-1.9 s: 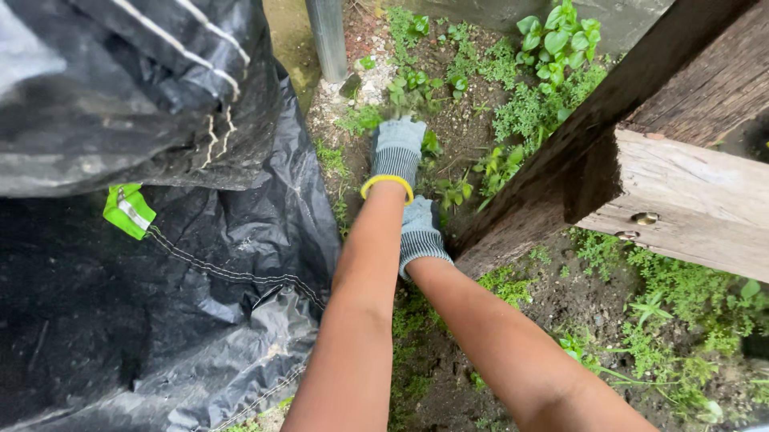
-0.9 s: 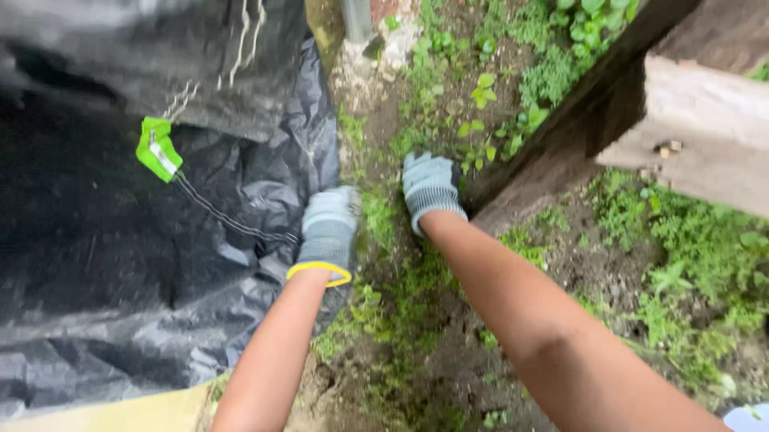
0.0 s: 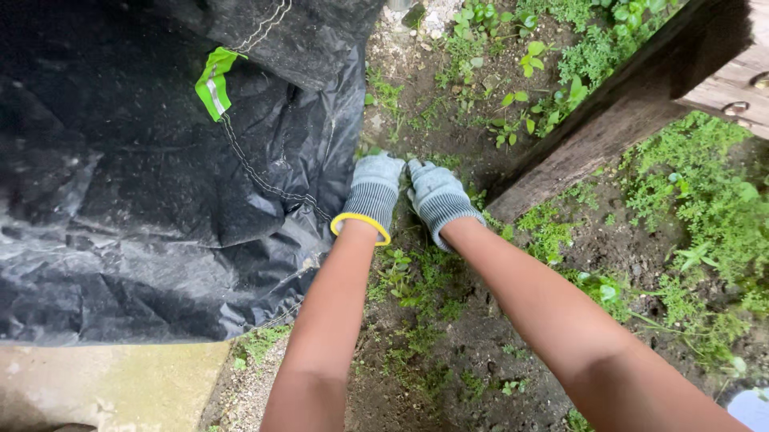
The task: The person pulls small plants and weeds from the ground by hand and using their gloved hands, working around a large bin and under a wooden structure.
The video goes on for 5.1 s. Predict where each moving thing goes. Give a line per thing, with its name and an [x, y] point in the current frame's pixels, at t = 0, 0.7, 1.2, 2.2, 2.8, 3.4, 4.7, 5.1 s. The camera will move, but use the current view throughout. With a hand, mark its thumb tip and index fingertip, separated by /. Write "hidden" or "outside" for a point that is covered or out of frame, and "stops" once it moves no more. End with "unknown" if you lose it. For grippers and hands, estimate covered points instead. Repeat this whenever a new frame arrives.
black tarp cover: [174, 162] [174, 162] [174, 162] [174, 162] [174, 162] [174, 162] [104, 239] [40, 242]
bunch of leafy weeds: [379, 154] [391, 151] [329, 203] [386, 216] hidden hidden hidden hidden
left hand: [394, 169]/[397, 165] [388, 159]/[393, 158] [340, 226]/[322, 198] [337, 250]/[312, 210] [343, 229]/[323, 206] [351, 276]/[339, 247] [323, 252]/[326, 248] [273, 204]/[218, 168]
right hand: [406, 187]/[411, 161] [447, 230]/[460, 215] [424, 199]/[427, 192] [431, 203]/[431, 175] [337, 192]/[332, 154] [416, 199]/[407, 189] [362, 228]/[367, 213] [343, 217]/[350, 197]

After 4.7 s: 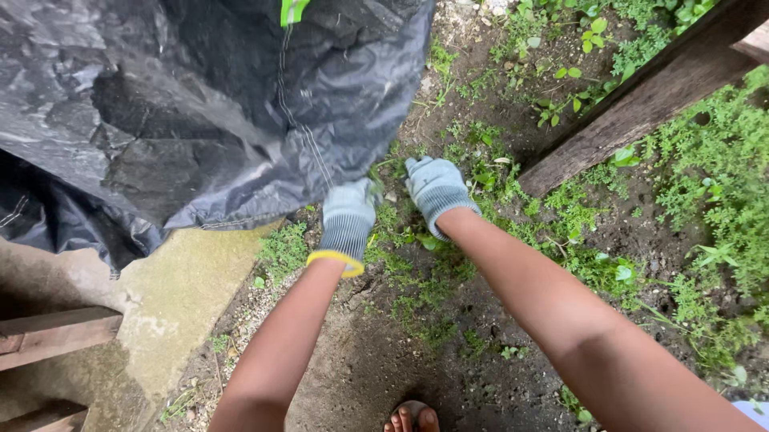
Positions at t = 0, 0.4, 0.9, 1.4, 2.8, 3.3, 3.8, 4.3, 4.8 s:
black tarp cover: [204, 114] [168, 95] [159, 105] [147, 103] [117, 138] stops
left hand: [367, 199]/[369, 197] [330, 141]/[288, 97] [307, 125]/[287, 105] [255, 132]/[256, 130] [349, 234]/[355, 226] [296, 236]/[296, 222] [286, 236]/[286, 221] [279, 237]/[264, 217] [366, 267]/[357, 246]
right hand: [407, 180]/[413, 168] [390, 167]/[399, 150] [389, 156]/[400, 121] [402, 225]/[393, 226] [375, 119]/[383, 100] [416, 216]/[410, 207] [365, 217]/[350, 201] [409, 197]/[415, 169] [390, 202]/[386, 195]

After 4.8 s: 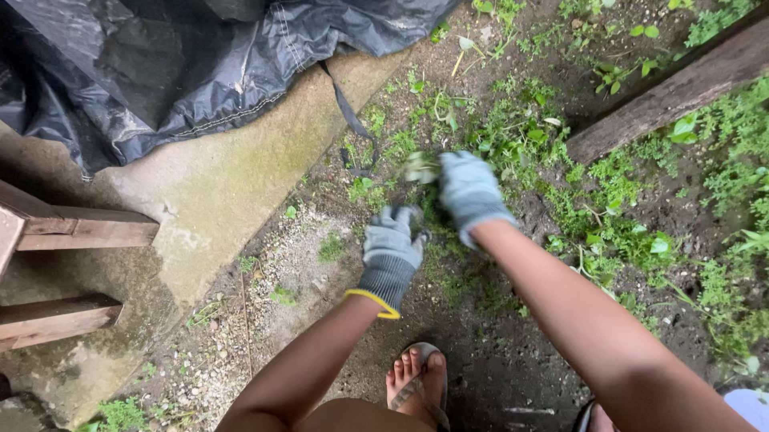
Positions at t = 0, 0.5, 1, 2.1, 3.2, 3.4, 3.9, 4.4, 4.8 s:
left hand: [411, 243]/[403, 220] [434, 236]/[440, 220] [392, 154]/[382, 132] [445, 114]/[447, 111] [519, 208]/[517, 190] [522, 207]/[515, 186] [562, 215]/[549, 200] [544, 192]/[536, 177] [545, 192]/[543, 165]
right hand: [452, 178]/[447, 171] [447, 176]/[451, 151] [476, 185]/[475, 174] [509, 183]/[504, 176] [590, 145]/[581, 117] [585, 151]/[580, 152] [560, 143]/[557, 125] [582, 181]/[580, 160] [642, 205]/[645, 197]

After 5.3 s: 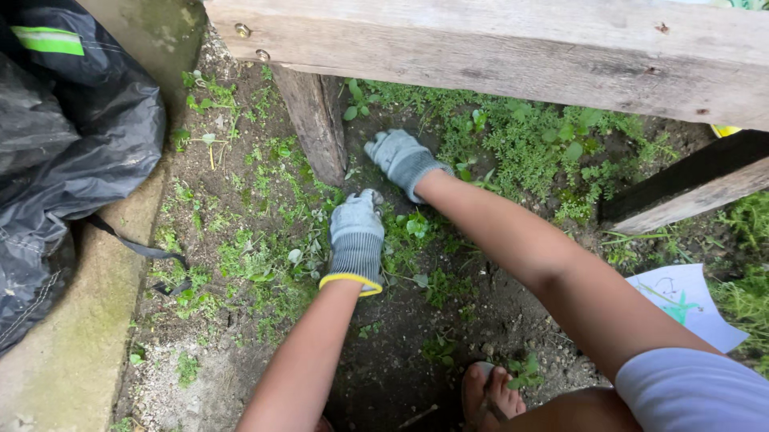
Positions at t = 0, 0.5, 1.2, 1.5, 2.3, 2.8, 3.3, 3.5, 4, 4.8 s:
clump of feathery weeds: hidden [531, 148] [550, 174] [525, 181] [541, 182] [536, 212] stops
left hand: [371, 211]/[375, 201] [437, 166]/[440, 148] [457, 187]/[446, 171] [470, 190]/[460, 173] [465, 193]/[457, 181] [467, 195]/[454, 179] [486, 191]/[471, 171] [492, 191]/[478, 171] [587, 180]/[566, 167] [489, 186]/[468, 147]
right hand: [374, 159]/[366, 150] [503, 191]/[505, 158] [554, 162]/[557, 148] [522, 209]/[526, 199] [529, 165]/[571, 131] [512, 147]/[532, 138] [555, 158]/[560, 151] [555, 140]/[555, 119] [514, 241]/[530, 224] [558, 210]/[557, 195]

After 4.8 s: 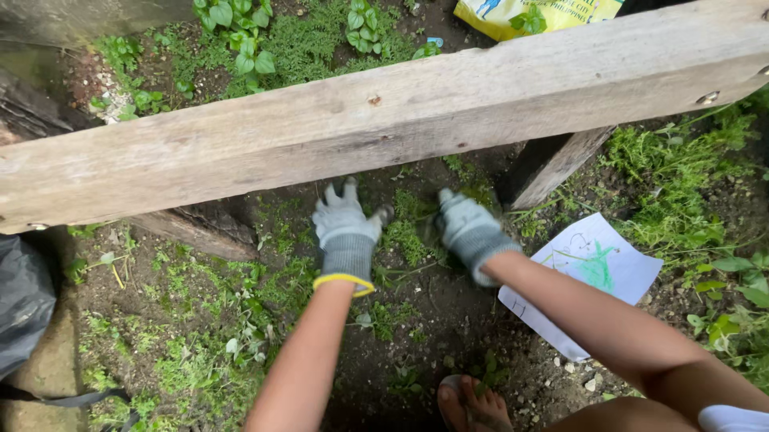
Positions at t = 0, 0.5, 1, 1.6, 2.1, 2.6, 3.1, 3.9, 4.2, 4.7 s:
clump of feathery weeds: [408, 234] [408, 234] [434, 225] [442, 194] [454, 172] hidden hidden hidden hidden hidden
left hand: [378, 209]/[344, 177] [416, 234]/[409, 205] [361, 201]/[344, 176] [398, 237]/[372, 208] [433, 241]/[435, 221] [326, 217]/[310, 192] [282, 257]/[289, 256] [334, 248]/[338, 247] [290, 282]/[282, 263] [324, 313]/[325, 300]
right hand: [449, 211]/[446, 194] [455, 159]/[451, 139] [432, 194]/[425, 189] [450, 189]/[458, 186] [461, 178]/[479, 168] [407, 210]/[425, 193] [358, 244]/[387, 235] [370, 315]/[395, 300] [343, 318]/[360, 305] [373, 360]/[388, 334]

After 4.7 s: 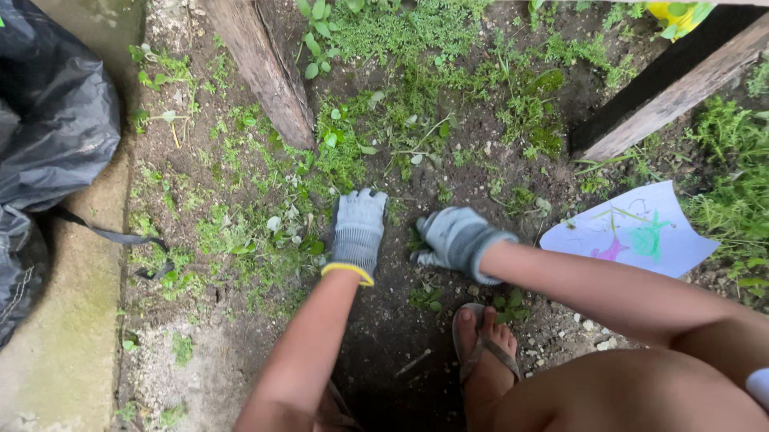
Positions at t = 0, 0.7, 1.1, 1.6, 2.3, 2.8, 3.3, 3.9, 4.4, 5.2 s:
left hand: [377, 209]/[380, 197] [395, 208]/[397, 199] [328, 233]/[304, 205] [363, 173]/[355, 149] [342, 179]/[304, 152] [385, 109]/[386, 82] [413, 129]/[387, 94] [407, 139]/[405, 125] [489, 84]/[483, 74] [492, 97]/[467, 90]
right hand: [421, 256]/[438, 239] [436, 237]/[445, 227] [457, 256]/[483, 241] [447, 147]/[458, 139] [374, 162]/[373, 152] [455, 139]/[457, 106] [429, 160]/[415, 142] [488, 73]/[473, 60] [536, 100]/[551, 89] [518, 63]/[517, 69]

